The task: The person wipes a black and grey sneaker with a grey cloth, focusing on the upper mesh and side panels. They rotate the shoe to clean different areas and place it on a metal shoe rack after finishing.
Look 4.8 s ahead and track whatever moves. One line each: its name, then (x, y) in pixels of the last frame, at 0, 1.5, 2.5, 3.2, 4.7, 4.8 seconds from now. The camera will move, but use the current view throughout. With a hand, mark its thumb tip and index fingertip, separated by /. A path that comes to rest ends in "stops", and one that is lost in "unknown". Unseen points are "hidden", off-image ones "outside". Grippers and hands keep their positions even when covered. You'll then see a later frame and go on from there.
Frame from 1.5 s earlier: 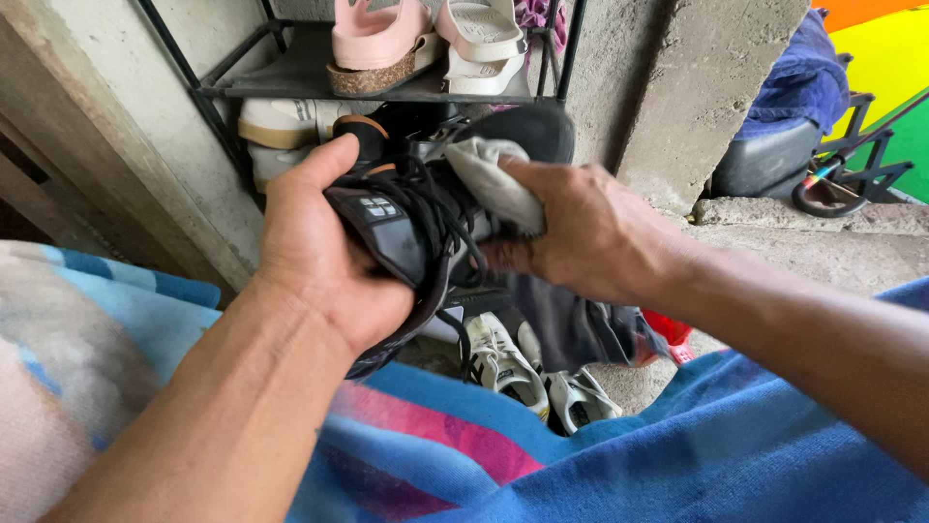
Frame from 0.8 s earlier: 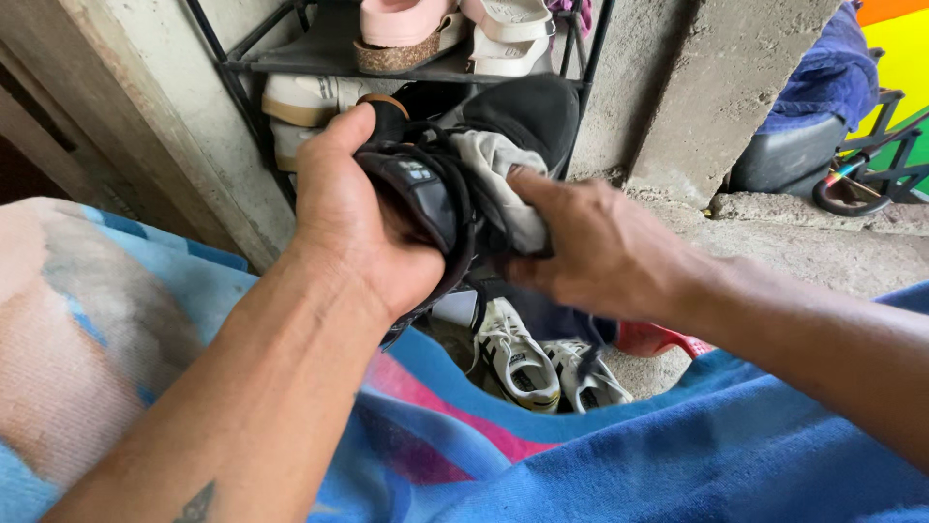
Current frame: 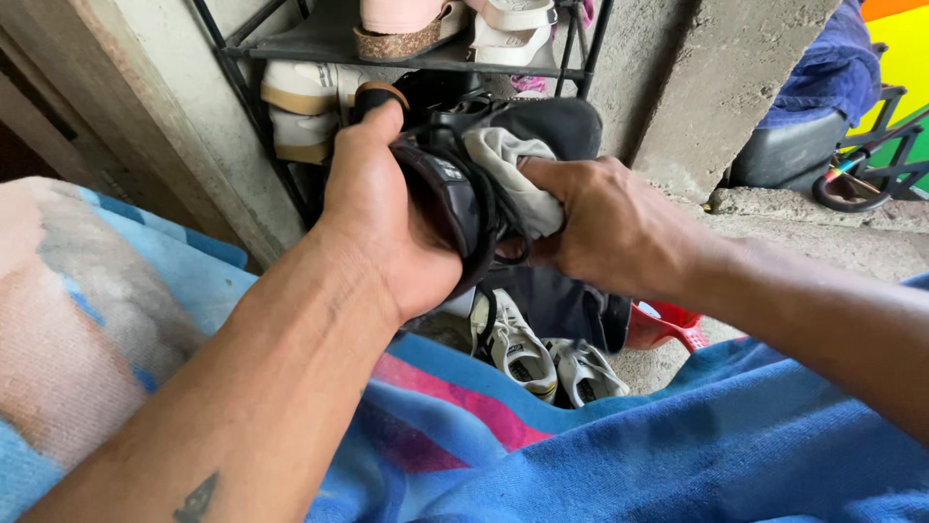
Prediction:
black and grey sneaker: (462, 189) (408, 141) (397, 144) (397, 148) (404, 170) (428, 168)
grey cloth: (537, 225) (614, 185) (570, 185) (577, 192) (548, 159) (582, 134)
left hand: (396, 99)/(490, 99) (535, 172)/(547, 185) (535, 189)/(534, 203) (491, 250)/(490, 247) (470, 276)/(470, 268) (463, 268)/(465, 259)
right hand: (500, 255)/(511, 197) (588, 141)/(599, 127) (566, 155)/(560, 132) (536, 164)/(511, 147) (526, 121)/(516, 97) (565, 54)/(561, 43)

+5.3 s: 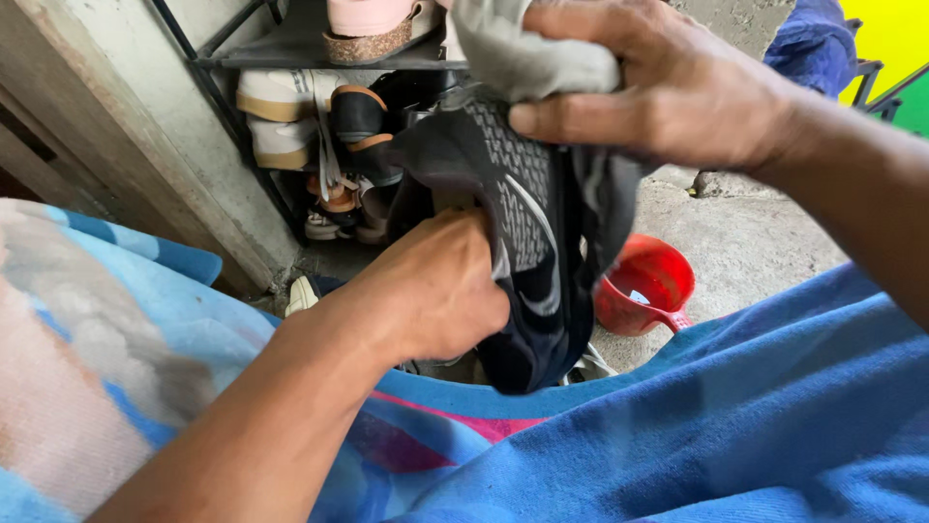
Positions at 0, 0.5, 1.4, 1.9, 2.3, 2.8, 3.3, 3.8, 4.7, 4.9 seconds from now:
black and grey sneaker: (515, 225) (528, 237) (455, 352) (435, 316) (452, 286) (420, 206) (426, 148) (395, 176) (386, 133) (395, 134)
grey cloth: (573, 87) (593, 120) (490, 228) (452, 205) (507, 179) (479, 143) (498, 171) (467, 184) (502, 178) (556, 122)
left hand: (485, 291)/(515, 263) (544, 306)/(553, 233) (425, 124)/(483, 141) (358, 113)/(421, 126) (410, 85)/(473, 95) (336, 61)/(391, 95) (409, 51)/(432, 131) (335, 58)/(447, 110) (309, 14)/(360, 53) (357, 22)/(403, 53)
right hand: (524, 135)/(522, 92) (530, 91)/(517, 52) (426, 147)/(437, 122) (420, 252)/(404, 162) (428, 86)/(453, 83) (438, 147)/(462, 91) (453, 208)/(472, 98) (424, 173)/(459, 139) (515, 29)/(506, 79) outside/(550, 31)

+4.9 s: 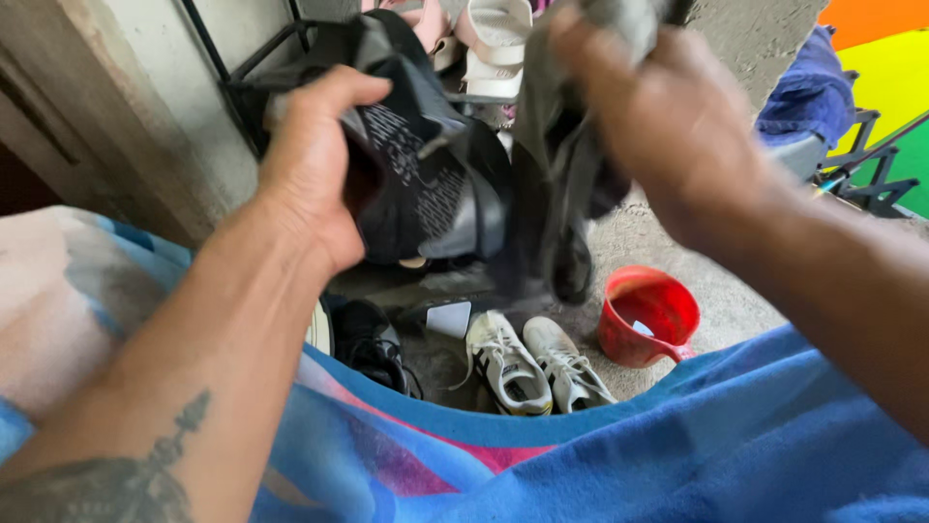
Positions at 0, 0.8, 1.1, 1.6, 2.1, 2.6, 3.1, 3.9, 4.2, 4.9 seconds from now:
black and grey sneaker: (414, 160) (471, 220) (472, 230) (479, 308) (520, 304) (494, 314) (516, 243) (462, 234) (448, 203) (445, 229)
grey cloth: (563, 153) (543, 169) (531, 164) (535, 158) (573, 209) (540, 175) (560, 206) (509, 180) (490, 197) (570, 141)
left hand: (385, 61)/(424, 87) (482, 95)/(468, 183) (499, 98)/(491, 178) (566, 220)/(522, 210) (550, 308)/(526, 285) (520, 286)/(485, 270) (547, 272)/(515, 237) (488, 250)/(489, 214) (489, 240)/(482, 229) (471, 196)/(467, 203)
right hand: (561, 43)/(559, 71) (473, 56)/(483, 27) (505, 96)/(486, 59) (518, 154)/(511, 130) (539, 167)/(533, 155) (517, 205)/(514, 176) (519, 93)/(506, 93) (494, 186)/(471, 142) (482, 151)/(458, 116) (629, 15)/(583, 59)

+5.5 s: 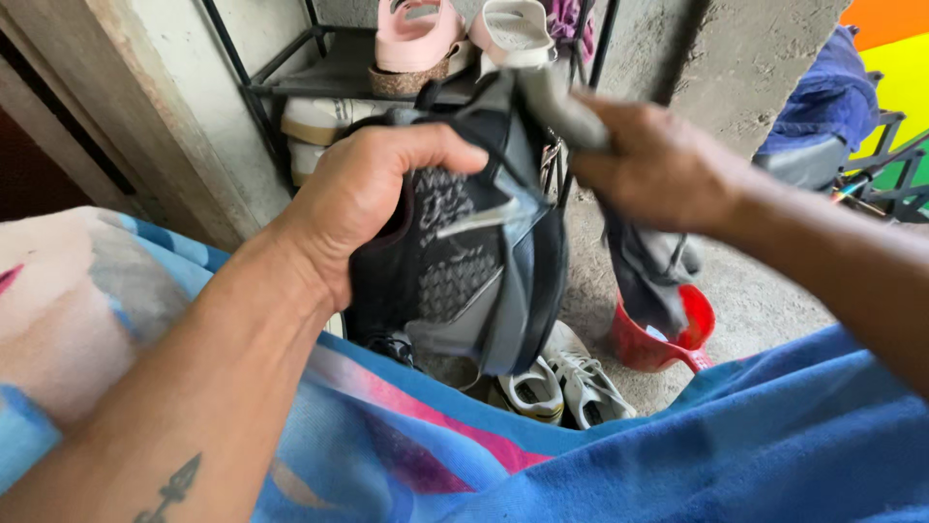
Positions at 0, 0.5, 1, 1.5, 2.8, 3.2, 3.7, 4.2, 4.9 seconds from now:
black and grey sneaker: (464, 225) (430, 191) (461, 239) (462, 229) (434, 273) (427, 269) (418, 269) (403, 261) (422, 167)
grey cloth: (631, 232) (584, 258) (582, 259) (603, 236) (561, 319) (578, 334) (567, 326) (554, 340) (631, 264)
left hand: (463, 154)/(480, 168) (407, 126)/(432, 134) (461, 152)/(487, 175) (401, 99)/(414, 151) (364, 130)/(408, 182) (355, 129)/(389, 171) (341, 134)/(369, 169) (388, 147)/(395, 196) (393, 79)/(414, 99)
right hand: (574, 164)/(565, 141) (554, 233)/(509, 194) (558, 214)/(523, 181) (576, 207)/(553, 213) (464, 249)/(442, 215) (489, 265)/(449, 211) (471, 260)/(441, 226) (460, 271)/(445, 222) (562, 202)/(543, 144)

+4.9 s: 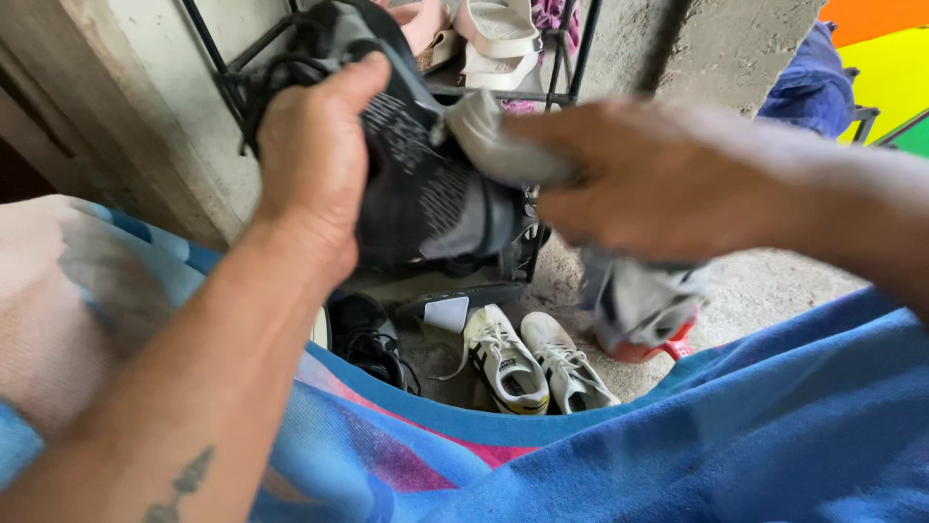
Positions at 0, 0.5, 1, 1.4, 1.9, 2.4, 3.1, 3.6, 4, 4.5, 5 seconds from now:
black and grey sneaker: (406, 160) (405, 176) (435, 211) (456, 251) (457, 207) (436, 318) (469, 267) (472, 260) (478, 257) (447, 157) (403, 152)
grey cloth: (617, 261) (593, 248) (597, 197) (599, 174) (559, 184) (531, 174) (516, 278) (543, 290) (542, 287) (612, 196) (604, 242)
left hand: (375, 67)/(398, 89) (373, 81)/(400, 92) (420, 123)/(450, 144) (472, 168)/(488, 189) (527, 289)/(507, 257) (553, 288)/(517, 261) (391, 118)/(450, 124) (391, 110)/(467, 122) (392, 116)/(473, 131) (415, 107)/(449, 93) (486, 142)/(493, 135)
right hand: (549, 198)/(530, 138) (566, 199)/(512, 135) (563, 146)/(524, 95) (559, 127)/(533, 78) (490, 195)/(500, 111) (509, 180)/(526, 132) (453, 235)/(428, 181) (508, 270)/(461, 202) (488, 256)/(443, 199) (580, 122)/(598, 93) (579, 153)/(582, 84)

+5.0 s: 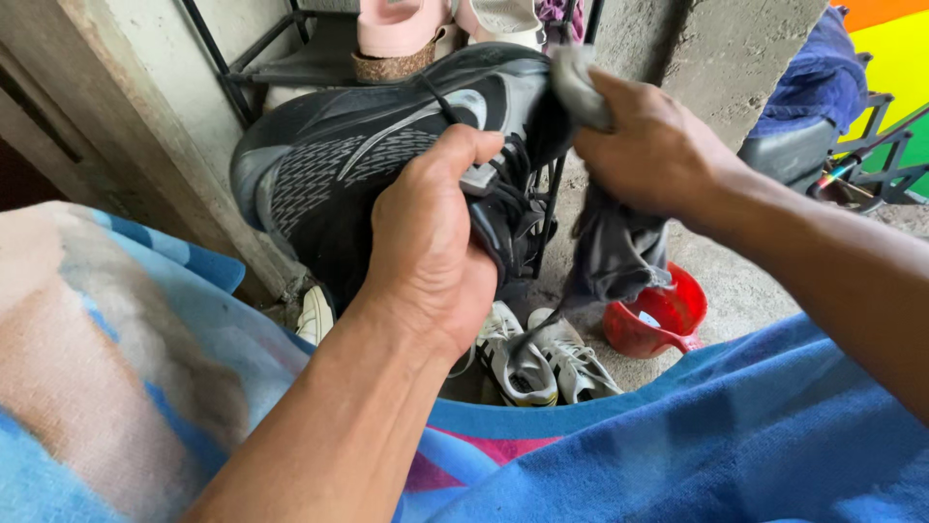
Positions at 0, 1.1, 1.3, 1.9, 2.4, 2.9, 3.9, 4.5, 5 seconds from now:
black and grey sneaker: (406, 145) (413, 207) (437, 216) (452, 225) (453, 225) (462, 209) (448, 112) (484, 192) (457, 186)
grey cloth: (610, 232) (579, 265) (605, 262) (594, 266) (606, 265) (580, 230) (634, 162) (622, 191) (632, 205)
left hand: (490, 133)/(497, 126) (479, 180)/(490, 169) (474, 185)/(490, 174) (454, 172)/(479, 162) (423, 155)/(491, 153) (479, 102)/(501, 115) outside/(442, 20) (430, 107)/(465, 125) (404, 99)/(434, 120)
right hand: (583, 143)/(584, 73) (546, 204)/(538, 137) (565, 212)/(569, 178) (559, 207)/(556, 147) (579, 220)/(576, 167) (561, 186)/(545, 124) (574, 160)/(571, 91) (582, 211)/(565, 133) (569, 191)/(539, 165)

